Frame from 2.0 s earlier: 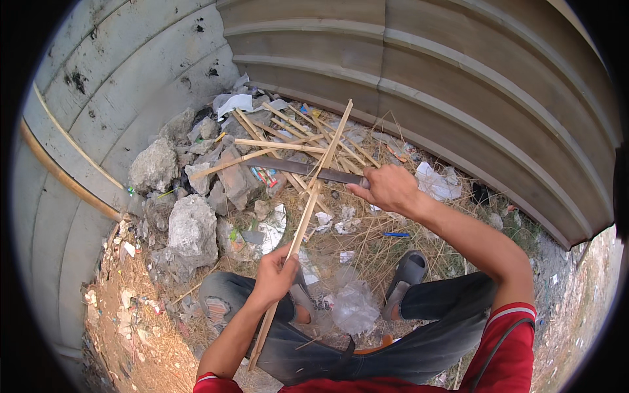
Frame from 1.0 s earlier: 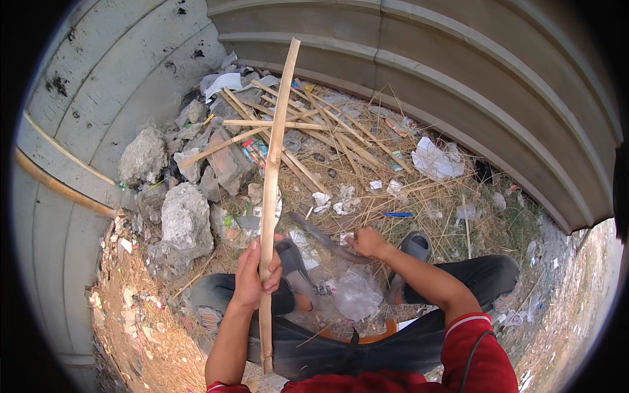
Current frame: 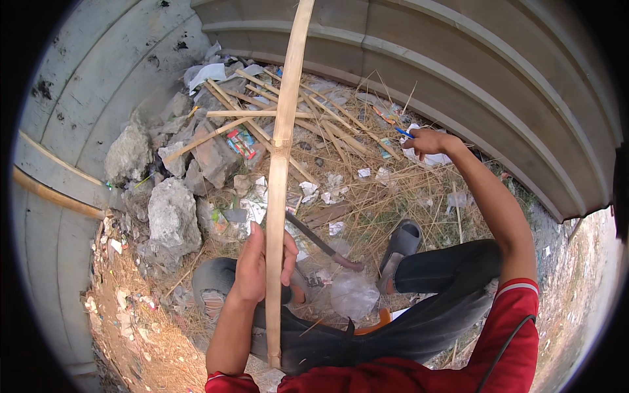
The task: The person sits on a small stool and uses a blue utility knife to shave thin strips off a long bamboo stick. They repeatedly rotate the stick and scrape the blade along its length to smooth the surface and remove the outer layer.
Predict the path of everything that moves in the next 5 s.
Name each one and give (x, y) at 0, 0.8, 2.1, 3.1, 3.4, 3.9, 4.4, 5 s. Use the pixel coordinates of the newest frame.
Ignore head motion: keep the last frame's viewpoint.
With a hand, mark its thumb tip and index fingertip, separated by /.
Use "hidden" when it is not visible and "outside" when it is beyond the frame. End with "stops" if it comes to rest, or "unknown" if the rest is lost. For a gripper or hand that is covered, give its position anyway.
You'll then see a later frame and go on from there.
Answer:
long bamboo stick: (279, 177) (302, 182) (324, 211) (298, 233) (326, 226) (303, 205) (307, 202) (307, 219)
blue utility knife: (408, 135) (383, 127) (362, 170) (447, 89) (387, 115) (347, 195) (331, 191) (343, 167)
left hand: (249, 224)/(294, 244) (290, 212)/(310, 192) (326, 231)/(326, 203) (293, 279)/(299, 249) (313, 273)/(320, 250) (313, 218)/(315, 205) (315, 218)/(317, 213) (316, 224)/(318, 205)
right hand: (403, 147)/(410, 146) (378, 138)/(380, 139) (349, 180)/(374, 186) (439, 87)/(451, 113) (356, 125)/(358, 141) (331, 205)/(348, 204) (323, 210)/(339, 209) (337, 174)/(359, 166)

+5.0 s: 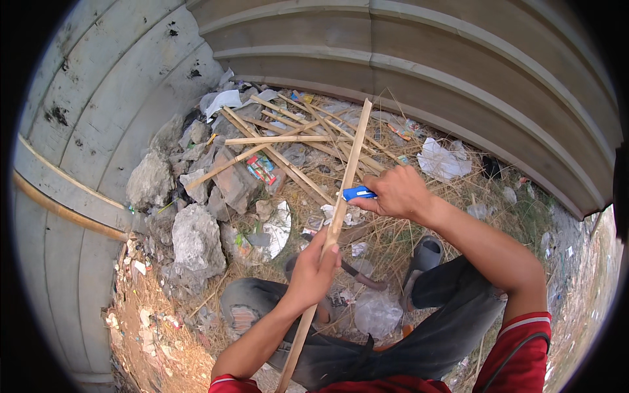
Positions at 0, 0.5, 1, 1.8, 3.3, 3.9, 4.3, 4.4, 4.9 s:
long bamboo stick: (329, 244) (352, 295) (326, 250) (331, 253) (343, 242) (340, 256) (343, 272) (347, 279) (328, 257)
blue utility knife: (361, 194) (481, 96) (388, 160) (363, 205) (385, 179) (382, 189) (408, 160) (437, 138) (361, 244)
left hand: (338, 248)/(339, 230) (349, 292)/(354, 273) (322, 258)/(331, 240) (338, 263)/(331, 238) (336, 269)/(348, 250) (340, 274)/(348, 252) (341, 291)/(351, 271) (337, 302)/(347, 279) (332, 279)/(329, 252)
right hand: (356, 199)/(378, 189) (465, 98)/(472, 118) (393, 171)/(407, 191) (357, 216)/(378, 210) (368, 196)/(384, 202) (376, 195)/(397, 193) (403, 161)/(424, 172) (426, 144)/(442, 163) (355, 250)/(374, 245)

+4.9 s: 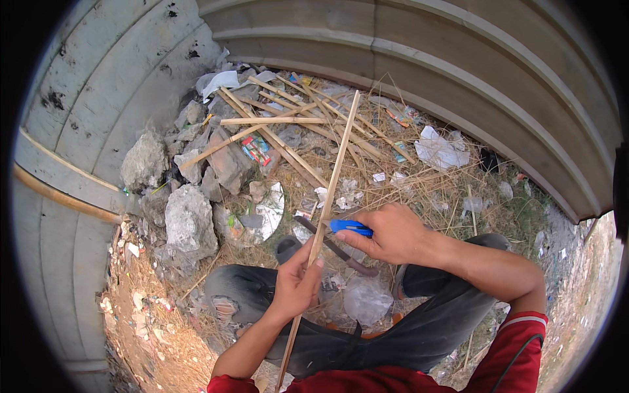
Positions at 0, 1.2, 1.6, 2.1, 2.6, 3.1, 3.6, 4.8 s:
long bamboo stick: (317, 241) (318, 241) (334, 241) (347, 242) (328, 239) (330, 248) (323, 237) (342, 245)
blue utility knife: (352, 228) (352, 187) (440, 117) (414, 122) (355, 227) (389, 164) (406, 136) (403, 126)
left hand: (322, 263)/(319, 235) (320, 264)/(317, 237) (327, 275)/(329, 247) (341, 272)/(341, 242) (329, 257)/(325, 235) (332, 264)/(326, 242) (312, 263)/(321, 242) (324, 263)/(341, 249)
right hand: (345, 233)/(365, 230) (353, 181)/(379, 187) (430, 116)/(436, 130) (393, 134)/(403, 148) (350, 232)/(370, 226) (381, 169)/(399, 180) (394, 143)/(411, 160) (385, 131)/(392, 154)

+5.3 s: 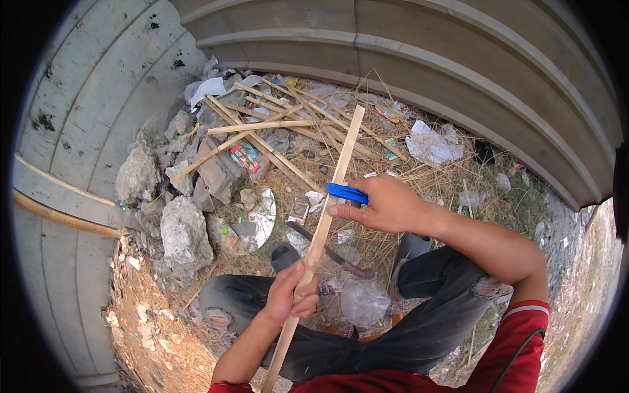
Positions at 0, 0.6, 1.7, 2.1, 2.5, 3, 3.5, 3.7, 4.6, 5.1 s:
long bamboo stick: (316, 250) (308, 254) (334, 259) (313, 251) (309, 252) (314, 261) (325, 260) (326, 258) (325, 265) (319, 266)
blue utility knife: (349, 194) (340, 196) (394, 131) (353, 194) (337, 218) (433, 117) (382, 137) (376, 154) (395, 134) (426, 113)
left hand: (299, 263)/(322, 255) (294, 257)/(318, 246) (314, 279)/(334, 264) (313, 272)/(314, 246) (314, 266)/(307, 242) (315, 284)/(311, 261) (326, 281)/(323, 256) (320, 279)/(324, 254) (313, 281)/(324, 259) (306, 289)/(318, 266)
right hand: (334, 213)/(359, 210) (333, 209)/(359, 205) (371, 136)/(385, 156) (341, 207)/(361, 206) (332, 223)/(357, 212) (426, 120)/(439, 143) (361, 154)/(376, 162) (353, 179)/(368, 177) (379, 149)/(403, 152) (415, 116)/(427, 136)

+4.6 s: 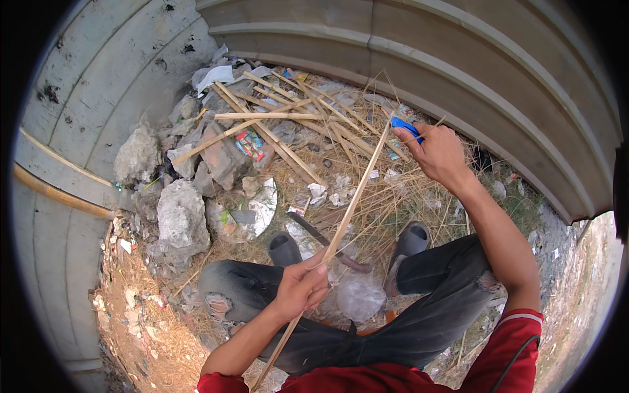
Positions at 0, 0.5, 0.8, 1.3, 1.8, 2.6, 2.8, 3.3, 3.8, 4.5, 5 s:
long bamboo stick: (332, 250) (326, 251) (332, 252) (320, 243) (328, 247) (319, 234) (324, 241) (330, 244) (327, 226) (320, 227) (316, 229)
blue utility knife: (407, 129) (435, 113) (425, 119) (351, 222) (428, 109) (364, 172) (383, 132) (400, 127) (404, 122) (344, 236) (338, 254)
left hand: (321, 265)/(331, 244) (312, 273)/(324, 251) (325, 274)/(330, 249) (325, 269)/(315, 240) (326, 279)/(320, 250) (310, 263)/(318, 237) (317, 266)/(324, 240) (322, 271)/(327, 245) (316, 263)/(323, 233) (313, 252)/(323, 233) (317, 257)/(320, 226)
right hand: (392, 140)/(412, 147) (426, 114)/(434, 135) (401, 125)/(409, 137) (352, 224)/(367, 216) (425, 113)/(426, 134) (356, 177)/(366, 175) (387, 136)/(387, 144) (396, 135)/(404, 156) (399, 127)/(405, 153) (341, 247)/(352, 239) (335, 267)/(347, 257)

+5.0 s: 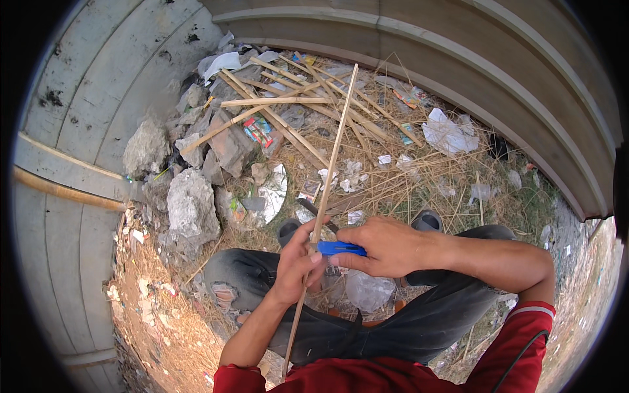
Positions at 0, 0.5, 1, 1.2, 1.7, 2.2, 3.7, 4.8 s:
blue utility knife: (342, 249) (341, 249) (338, 252) (342, 253) (340, 256) (338, 253) (336, 247) (335, 234)
left hand: (320, 252)/(325, 218) (330, 255)/(330, 225) (327, 254)/(332, 228) (326, 256)/(331, 227) (334, 265)/(330, 221) (334, 260)/(332, 226) (336, 251)/(330, 224) (326, 237)/(327, 227)
right hand: (338, 263)/(351, 252) (338, 263)/(350, 253) (341, 270)/(339, 267) (343, 268)/(347, 270) (345, 271)/(355, 272) (342, 269)/(348, 269) (338, 260)/(339, 263) (334, 253)/(334, 238)

